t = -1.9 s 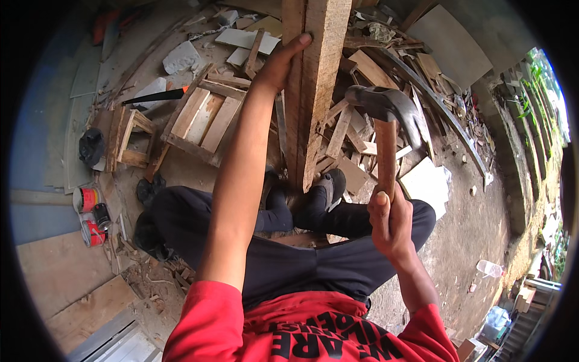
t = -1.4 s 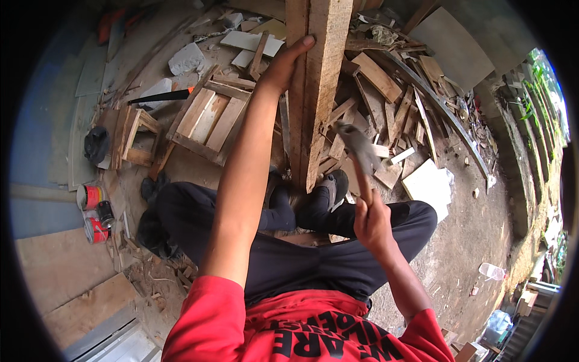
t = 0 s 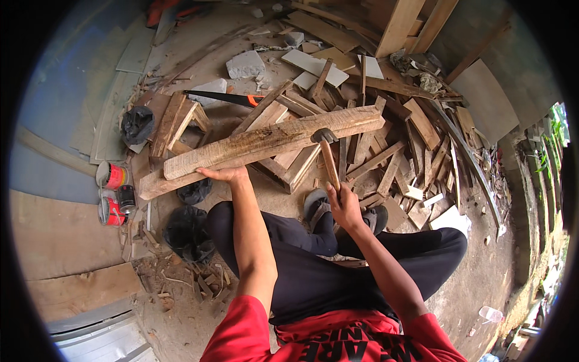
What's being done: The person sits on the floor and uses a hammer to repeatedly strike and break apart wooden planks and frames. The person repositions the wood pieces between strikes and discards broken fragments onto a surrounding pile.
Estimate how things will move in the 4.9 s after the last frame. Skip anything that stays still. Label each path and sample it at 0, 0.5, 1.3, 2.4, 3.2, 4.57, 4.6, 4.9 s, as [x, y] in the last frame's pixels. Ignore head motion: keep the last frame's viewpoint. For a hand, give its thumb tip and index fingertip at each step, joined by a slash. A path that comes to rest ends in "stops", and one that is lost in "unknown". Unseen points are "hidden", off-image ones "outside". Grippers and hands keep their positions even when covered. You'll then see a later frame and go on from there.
claw hammer with wooden handle: [329, 161] [325, 172] [316, 143] [307, 164] [310, 176] [325, 195] stops
long beam of two joined wooden planks: [264, 145] [267, 148] [259, 146] [256, 147] [255, 148] [262, 143] [262, 143] [252, 123]
left hand: [198, 173]/[204, 149] [209, 158]/[217, 154] [231, 158]/[228, 169] [249, 130]/[247, 137] [257, 131]/[253, 143] [270, 150]/[254, 126] [268, 149]/[253, 125] [252, 118]/[240, 114]
right hand: [330, 187]/[337, 195] [325, 193]/[331, 203] [314, 167]/[319, 176] [309, 190]/[317, 198] [313, 199]/[320, 204] [330, 217]/[333, 229] [331, 220]/[334, 233] [333, 221]/[335, 236]

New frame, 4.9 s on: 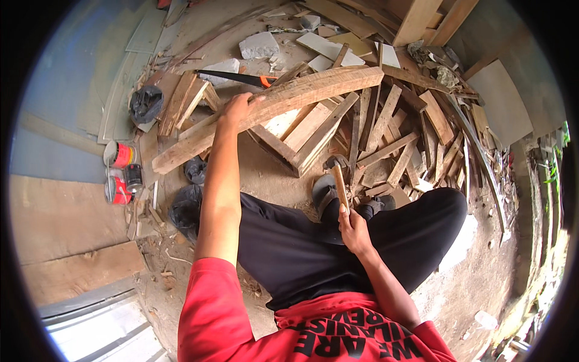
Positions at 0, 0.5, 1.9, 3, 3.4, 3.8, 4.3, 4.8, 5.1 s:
claw hammer with wooden handle: [340, 183] [342, 180] [303, 140] [311, 135] [286, 100] [320, 132] [301, 122] [308, 138] [308, 115]
long beam of two joined wooden planks: [264, 105] [268, 106] [271, 125] [269, 127] stops
left hand: [265, 100]/[252, 96] [261, 99]/[250, 100] [275, 139]/[252, 118] [277, 138]/[255, 117] [276, 137]/[256, 116] [276, 136]/[258, 119] [278, 135]/[258, 116] [279, 135]/[257, 116] [282, 137]/[260, 115]
right hand: [342, 208]/[343, 224] [344, 202]/[344, 220] [316, 166]/[326, 169] [326, 161]/[337, 166] [303, 137]/[319, 141] [333, 156]/[347, 165] [315, 138]/[329, 151] [318, 164]/[329, 173] [315, 146]/[327, 156]

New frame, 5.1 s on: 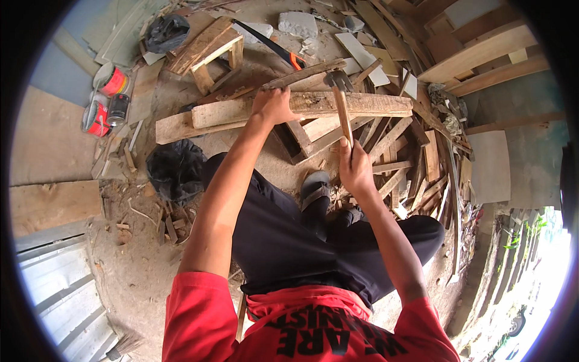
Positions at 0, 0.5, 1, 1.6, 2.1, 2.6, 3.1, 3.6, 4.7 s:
claw hammer with wooden handle: [343, 111] [342, 132] [337, 123] [345, 130] [376, 98] [333, 121] [343, 132] [356, 175] [349, 179]
long beam of two joined wooden planks: [285, 108] [289, 109] [289, 108] [287, 107] [282, 108] [290, 108] [297, 108] [292, 85] [297, 83]
left hand: [299, 120]/[284, 90] [298, 120]/[285, 90] [300, 119]/[288, 90] [299, 119]/[286, 94] [298, 121]/[285, 95] [299, 119]/[287, 93] [303, 123]/[290, 96] [295, 86]/[278, 70] [285, 71]/[275, 73]
right hand: [340, 143]/[345, 156] [347, 156]/[350, 159] [341, 146]/[344, 158] [340, 158]/[342, 168] [357, 136]/[355, 141] [340, 150]/[346, 163] [353, 159]/[356, 158] [354, 194]/[348, 210] [343, 193]/[342, 212]

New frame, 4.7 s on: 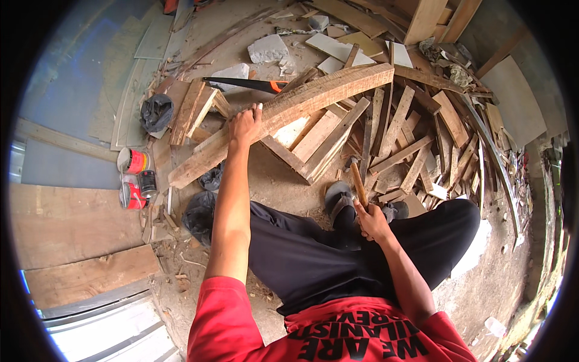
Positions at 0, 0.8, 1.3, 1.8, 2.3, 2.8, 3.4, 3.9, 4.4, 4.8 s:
long beam of two joined wooden planks: [277, 111] [277, 114] [280, 116] [286, 127] [285, 125] [283, 119] [283, 119] [280, 115] [279, 113] [276, 108]
left hand: [259, 107]/[255, 110] [265, 117]/[254, 111] [267, 122]/[253, 113] [275, 136]/[259, 126] [273, 132]/[257, 122] [268, 125]/[253, 116] [268, 125]/[253, 116] [266, 118]/[253, 113] [262, 107]/[251, 110] [255, 98]/[248, 110]

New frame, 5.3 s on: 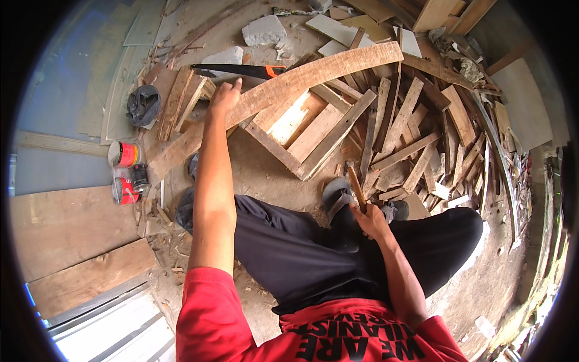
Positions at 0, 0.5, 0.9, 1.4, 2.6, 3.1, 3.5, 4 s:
claw hammer with wooden handle: [356, 186] [357, 185] [359, 184] [381, 172] [333, 138] [312, 121] [345, 111] [312, 128]
long beam of two joined wooden planks: [267, 94] [268, 82] [271, 95] [276, 120] [271, 129] [273, 129] [272, 133] [268, 135]
left hand: [241, 79]/[233, 91] [235, 74]/[227, 89] [248, 81]/[237, 91] [278, 130]/[252, 121] [286, 136]/[251, 120] [288, 134]/[256, 119] stops
right hand: [352, 204]/[361, 219] [353, 204]/[364, 218] [355, 203]/[364, 218] [367, 204]/[369, 204] [343, 170]/[355, 178] [328, 151]/[343, 151] [349, 138]/[358, 136] [327, 155]/[340, 165]

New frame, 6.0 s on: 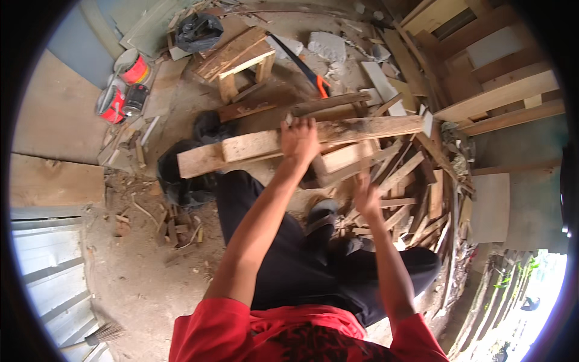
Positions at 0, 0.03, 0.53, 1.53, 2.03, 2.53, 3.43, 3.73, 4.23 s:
claw hammer with wooden handle: [365, 157] [374, 152] [358, 161] [360, 190] [357, 187] [356, 186] [354, 189] [352, 189] [342, 181]
long beam of two joined wooden planks: [303, 138] [304, 139] [301, 134] [308, 103] [313, 103] [318, 118] [314, 113] [319, 121] [313, 130]
left hand: [327, 148]/[307, 119] [329, 151]/[309, 120] [325, 140]/[305, 114] [302, 89]/[281, 92] [305, 96]/[288, 88] [316, 123]/[302, 107] [315, 116]/[297, 101] [319, 128]/[304, 112] [310, 142]/[293, 115]
right hand: [378, 176]/[368, 192] [375, 171]/[367, 190] [358, 184]/[357, 194] [360, 212]/[353, 223] [359, 208]/[350, 222] [357, 209]/[349, 222] [357, 213]/[350, 226] [356, 213]/[351, 225] [348, 208]/[357, 210]

